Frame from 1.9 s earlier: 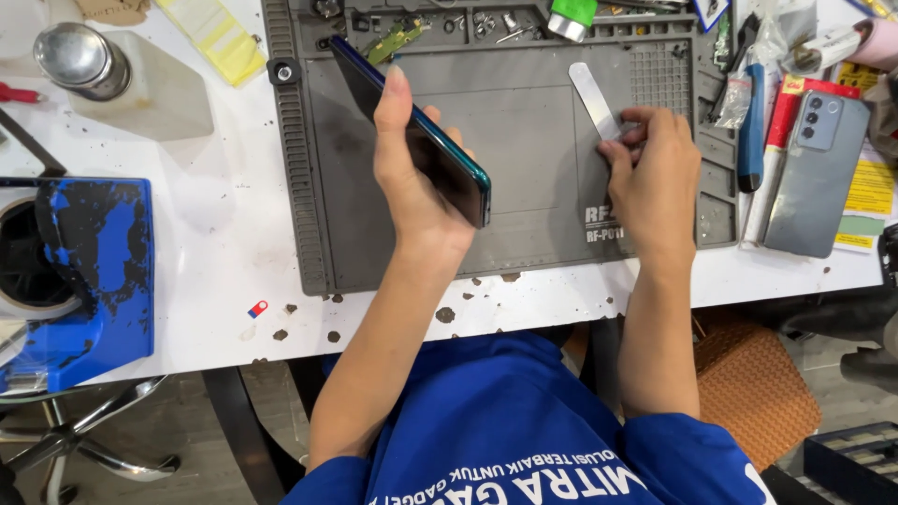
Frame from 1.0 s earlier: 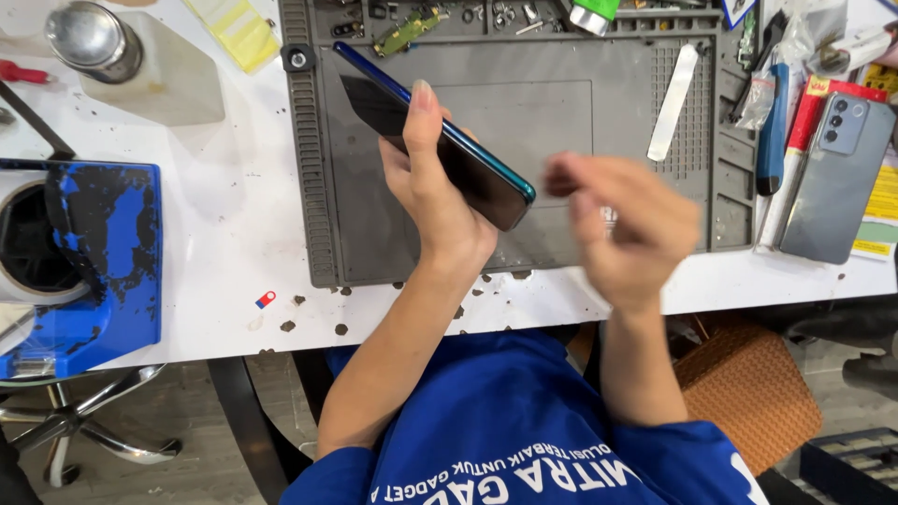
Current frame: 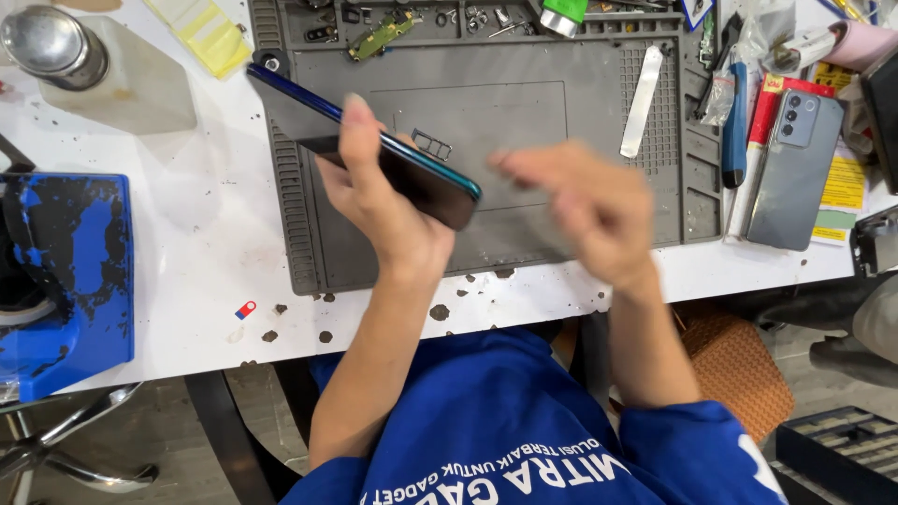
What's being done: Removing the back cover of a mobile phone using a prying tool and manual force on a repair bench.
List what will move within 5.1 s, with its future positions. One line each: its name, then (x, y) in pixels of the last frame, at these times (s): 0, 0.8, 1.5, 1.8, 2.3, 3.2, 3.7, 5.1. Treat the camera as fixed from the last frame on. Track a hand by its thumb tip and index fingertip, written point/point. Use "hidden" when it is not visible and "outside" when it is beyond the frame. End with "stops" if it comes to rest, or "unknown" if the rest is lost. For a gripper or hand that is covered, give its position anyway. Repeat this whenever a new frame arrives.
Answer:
blue smartphone: (376, 151) (362, 127) (387, 165) (382, 170) (384, 151) (367, 153) (385, 159) (355, 186)
green-handled razor blade: (563, 14) (527, 107) (559, 164) (538, 178) (532, 151) (505, 156) (544, 153) (534, 148)
left hand: (352, 111)/(363, 138) (389, 117)/(282, 100) (427, 163)/(338, 125) (423, 175)/(340, 137) (430, 143)/(320, 108) (436, 140)/(317, 130) (438, 188)/(381, 139) (430, 184)/(407, 173)
right hand: (554, 196)/(512, 168) (522, 111)/(531, 115) (547, 172)/(577, 176) (520, 191)/(553, 194) (510, 156)/(540, 155) (490, 155)/(511, 151) (518, 166)/(534, 159) (512, 165)/(520, 160)

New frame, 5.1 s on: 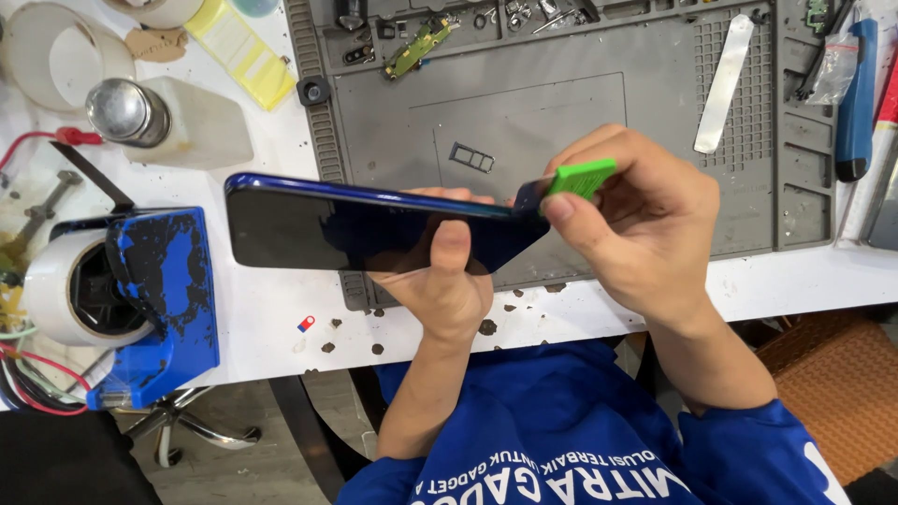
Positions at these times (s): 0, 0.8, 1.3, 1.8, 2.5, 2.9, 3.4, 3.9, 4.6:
blue smartphone: (386, 224) (386, 212) (381, 225) (376, 246) (380, 261) (376, 262) (381, 262) (381, 251) (408, 241)
green-handled razor blade: (568, 184) (546, 204) (523, 243) (527, 245) (589, 219) (568, 240) (566, 240) (543, 233) (656, 94)
left hand: (460, 220)/(439, 204) (473, 190)/(406, 180) (462, 202)/(407, 193) (457, 209)/(431, 208) (448, 230)/(397, 222) (454, 232)/(432, 218) (458, 229)/(416, 213) (456, 226)/(415, 216) (430, 264)/(459, 218)
right hand: (547, 196)/(558, 189) (533, 189)/(531, 189) (522, 226)/(521, 212) (521, 230)/(515, 217) (547, 214)/(552, 210) (523, 229)/(541, 223) (522, 227)/(534, 221) (517, 218)/(519, 212) (641, 109)/(662, 49)

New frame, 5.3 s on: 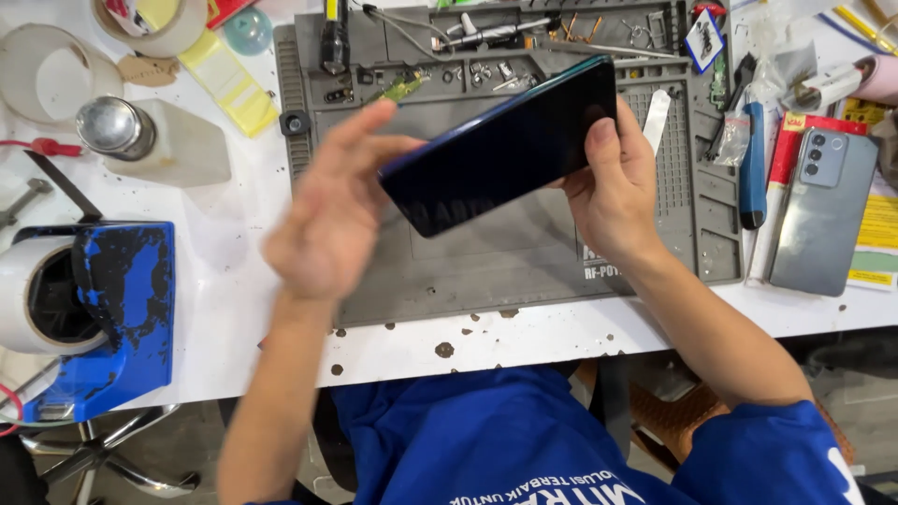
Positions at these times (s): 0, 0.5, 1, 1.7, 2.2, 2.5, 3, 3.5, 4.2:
blue smartphone: (505, 147) (513, 181) (515, 207) (514, 229) (522, 237) (519, 269) (519, 285) (524, 298) (495, 298)
left hand: (322, 197)/(392, 111) (489, 162)/(495, 165) (485, 190)/(515, 163) (478, 227)/(505, 211) (492, 226)/(497, 223) (497, 249)/(485, 257) (499, 284)/(504, 263) (493, 278)/(508, 276) (522, 352)/(520, 316)
right hand: (602, 121)/(571, 101) (599, 158)/(579, 154) (573, 208)/(561, 187) (585, 233)/(538, 203) (576, 235)/(539, 216) (576, 272)/(544, 244) (565, 290)/(534, 265) (578, 307)/(535, 277) (563, 365)/(536, 321)

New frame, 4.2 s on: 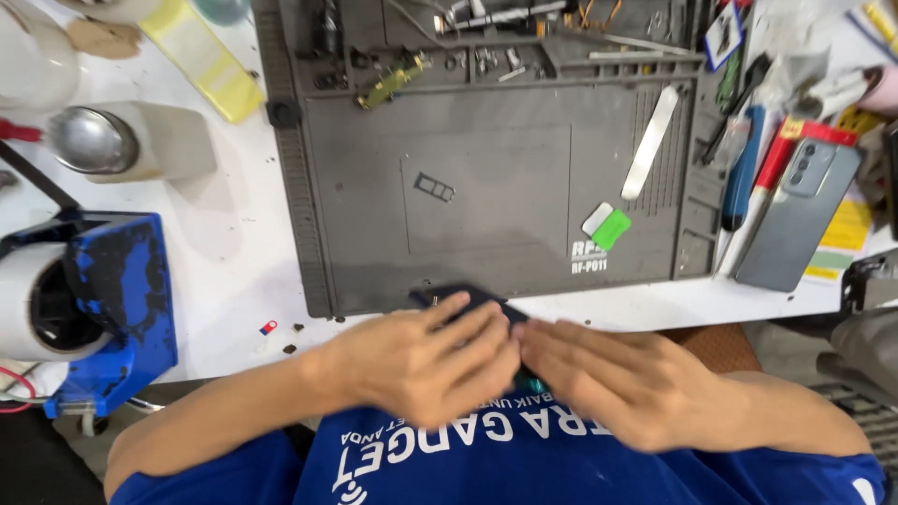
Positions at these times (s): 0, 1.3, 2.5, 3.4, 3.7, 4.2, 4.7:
blue smartphone: (494, 325) (473, 374) (502, 333) (466, 148) (469, 152) (473, 152) (432, 142)
left hand: (516, 380)/(516, 345) (488, 437)/(485, 406) (473, 343)/(490, 337) (403, 109)/(436, 78) (450, 123)/(449, 84) (457, 133)/(441, 72) (451, 136)/(420, 76)
right hand: (551, 392)/(530, 349) (521, 444)/(502, 403) (504, 358)/(493, 326) (449, 234)/(515, 182) (438, 237)/(492, 206) (456, 245)/(516, 206) (496, 267)/(479, 220)

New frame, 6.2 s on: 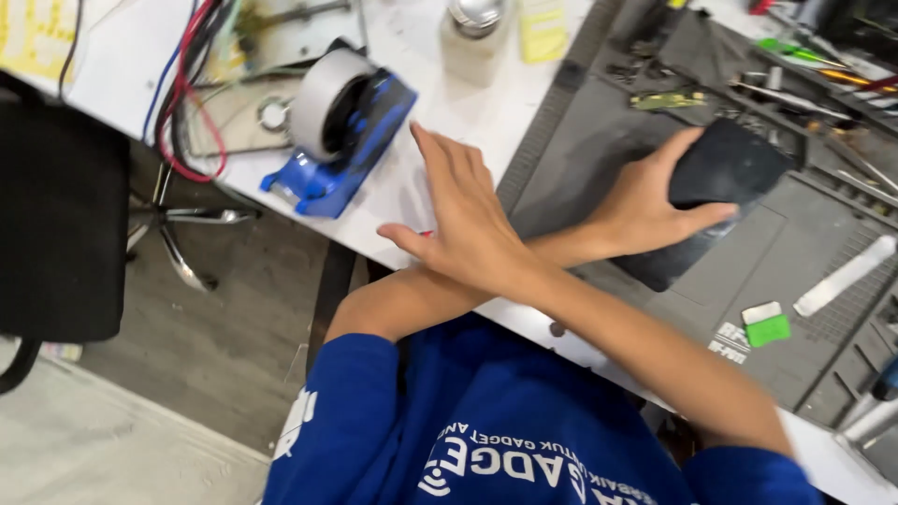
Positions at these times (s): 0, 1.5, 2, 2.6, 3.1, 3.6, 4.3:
blue smartphone: (702, 201) (697, 163) (710, 150) (719, 187) (646, 174) (694, 167) (685, 176)
blue tape dispenser: (344, 136) (336, 180) (391, 138) (335, 141) stops
left hand: (728, 209)/(703, 130) (723, 182)/(698, 100) (723, 166)/(698, 92) (778, 149)/(742, 120) (674, 170)/(651, 111) (733, 155)/(718, 110) (722, 169)/(716, 119)
right hand: (385, 232)/(416, 127) (415, 175)/(430, 193) (637, 124)/(691, 87) (726, 148)/(715, 163) (761, 165)/(752, 173) (751, 168)/(748, 158) (737, 174)/(738, 169)

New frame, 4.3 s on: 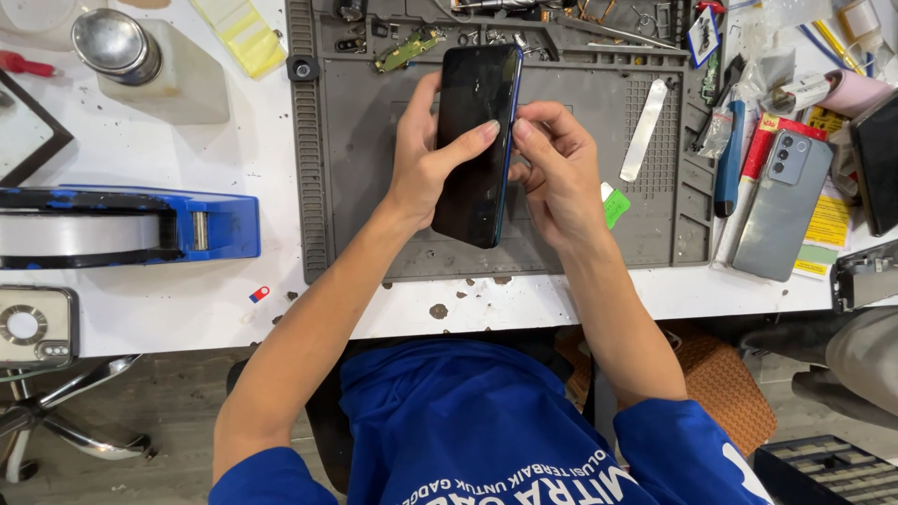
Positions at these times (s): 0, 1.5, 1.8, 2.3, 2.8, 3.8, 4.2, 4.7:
blue smartphone: (476, 144) (442, 149) (463, 132) (445, 146) (462, 148) (469, 154) (475, 167) (490, 97)
left hand: (493, 128)/(478, 83) (444, 111)/(425, 76) (467, 103)/(458, 81) (438, 113)/(435, 87) (474, 123)/(447, 85) (501, 138)/(460, 82) (499, 150)/(466, 90) (461, 74)/(487, 31)
right hand: (519, 127)/(520, 122) (452, 184)/(480, 96) (483, 185)/(508, 107) (448, 193)/(463, 105) (496, 158)/(460, 144) (527, 104)/(511, 60) (536, 106)/(496, 95) (447, 202)/(515, 76)

